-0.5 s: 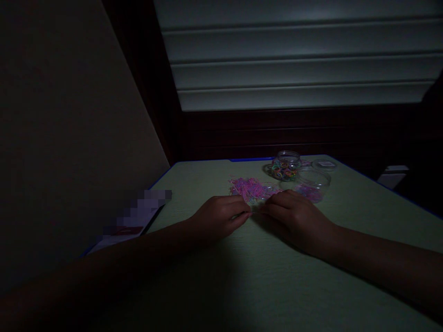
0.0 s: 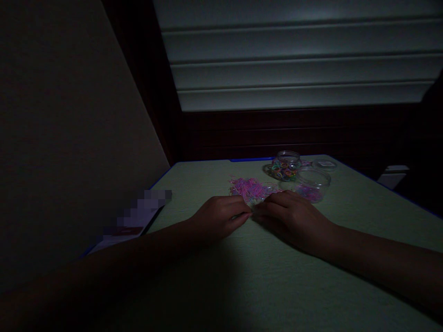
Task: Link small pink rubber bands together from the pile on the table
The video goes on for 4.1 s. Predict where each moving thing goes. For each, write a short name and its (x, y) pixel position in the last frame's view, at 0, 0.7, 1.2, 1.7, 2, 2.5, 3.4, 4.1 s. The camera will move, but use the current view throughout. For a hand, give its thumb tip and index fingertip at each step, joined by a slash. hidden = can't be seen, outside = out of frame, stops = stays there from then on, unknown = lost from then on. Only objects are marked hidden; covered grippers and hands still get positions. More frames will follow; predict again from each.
small pink rubber band: (252, 214) (255, 213) (255, 214) (255, 213) (255, 213) (254, 215) (255, 215) (270, 201)
right hand: (264, 221)/(259, 215) (265, 219)/(262, 217) (266, 220)/(262, 217) (268, 220)/(264, 218) (267, 221)/(263, 216) (263, 222)/(261, 216) (267, 221)/(263, 218) (278, 210)/(274, 209)

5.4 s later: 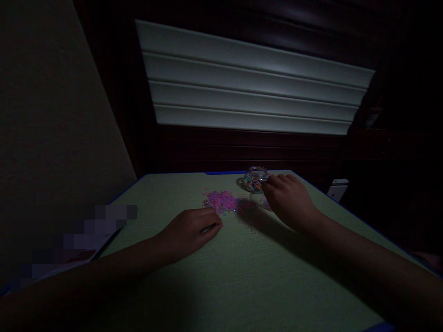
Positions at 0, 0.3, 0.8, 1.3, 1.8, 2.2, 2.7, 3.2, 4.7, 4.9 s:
small pink rubber band: hidden hidden hidden hidden hidden (237, 209) (234, 215) (233, 217) (230, 227) (229, 226)
right hand: (269, 193)/(265, 191) (241, 226)/(238, 222) (240, 217)/(234, 215) (241, 214)/(240, 215) (242, 214)/(241, 216) (243, 214)/(238, 213) (241, 220)/(235, 221) (241, 224)/(232, 224) (239, 234)/(232, 235) (238, 234)/(232, 234)

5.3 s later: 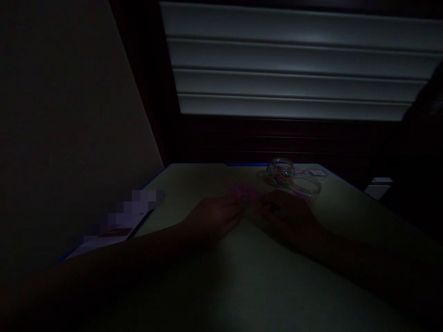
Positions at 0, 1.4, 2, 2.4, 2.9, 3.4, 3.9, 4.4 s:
right hand: (262, 213)/(258, 205) (262, 215)/(256, 214) (263, 216)/(255, 213) (264, 216)/(255, 214) (262, 216)/(255, 213) (264, 214)/(256, 212) (261, 218)/(254, 212) (263, 217)/(255, 215)

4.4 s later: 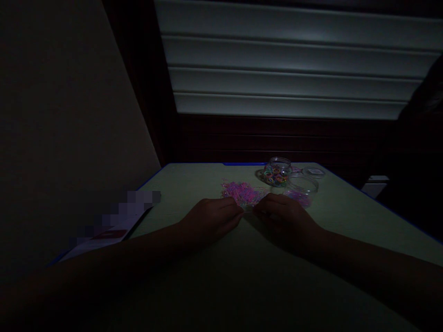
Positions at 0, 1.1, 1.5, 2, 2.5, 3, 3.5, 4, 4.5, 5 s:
small pink rubber band: (248, 209) (248, 210) (247, 208) (248, 210) (254, 213) (278, 185) (302, 175) hidden hidden hidden
right hand: (260, 216)/(253, 215) (261, 214)/(256, 215) (260, 216)/(254, 213) (259, 216)/(254, 214) (263, 218)/(259, 218) (289, 191)/(283, 190) (314, 179)/(310, 183) (264, 220)/(260, 219) (276, 211)/(274, 211) (275, 219)/(268, 217)

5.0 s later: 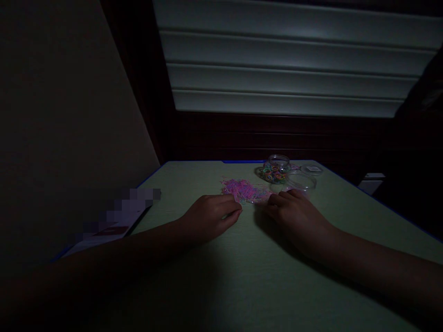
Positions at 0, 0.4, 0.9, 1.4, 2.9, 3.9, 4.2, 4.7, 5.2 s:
small pink rubber band: hidden (261, 205) (250, 203) (248, 210) (247, 210) (248, 212) (249, 211) stops
right hand: (274, 215)/(267, 214) (269, 216)/(265, 217) (260, 209)/(256, 211) (257, 216)/(256, 217) (255, 217)/(253, 216) (257, 214)/(254, 214) (257, 214)/(255, 214) (256, 215)/(256, 214) (256, 214)/(252, 213)

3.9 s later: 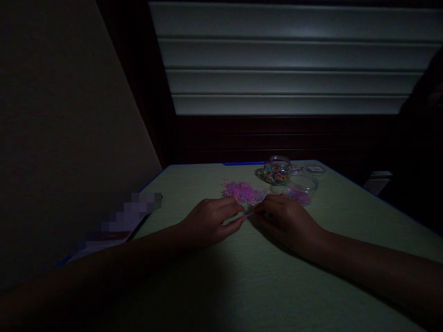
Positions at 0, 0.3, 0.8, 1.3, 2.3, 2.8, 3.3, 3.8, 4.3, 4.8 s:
small pink rubber band: (249, 215) (250, 214) (247, 213) (248, 212) (271, 194) (305, 171) hidden hidden hidden hidden
small pink rubber band: hidden hidden hidden hidden hidden hidden hidden hidden (270, 204) (256, 200)
right hand: (258, 217)/(254, 217) (258, 217)/(256, 217) (257, 218)/(257, 217) (257, 217)/(253, 216) (278, 202)/(278, 200) (319, 177)/(314, 181) (297, 182)/(293, 182) (279, 209)/(281, 212) (282, 213)/(278, 218) (262, 199)/(259, 203)

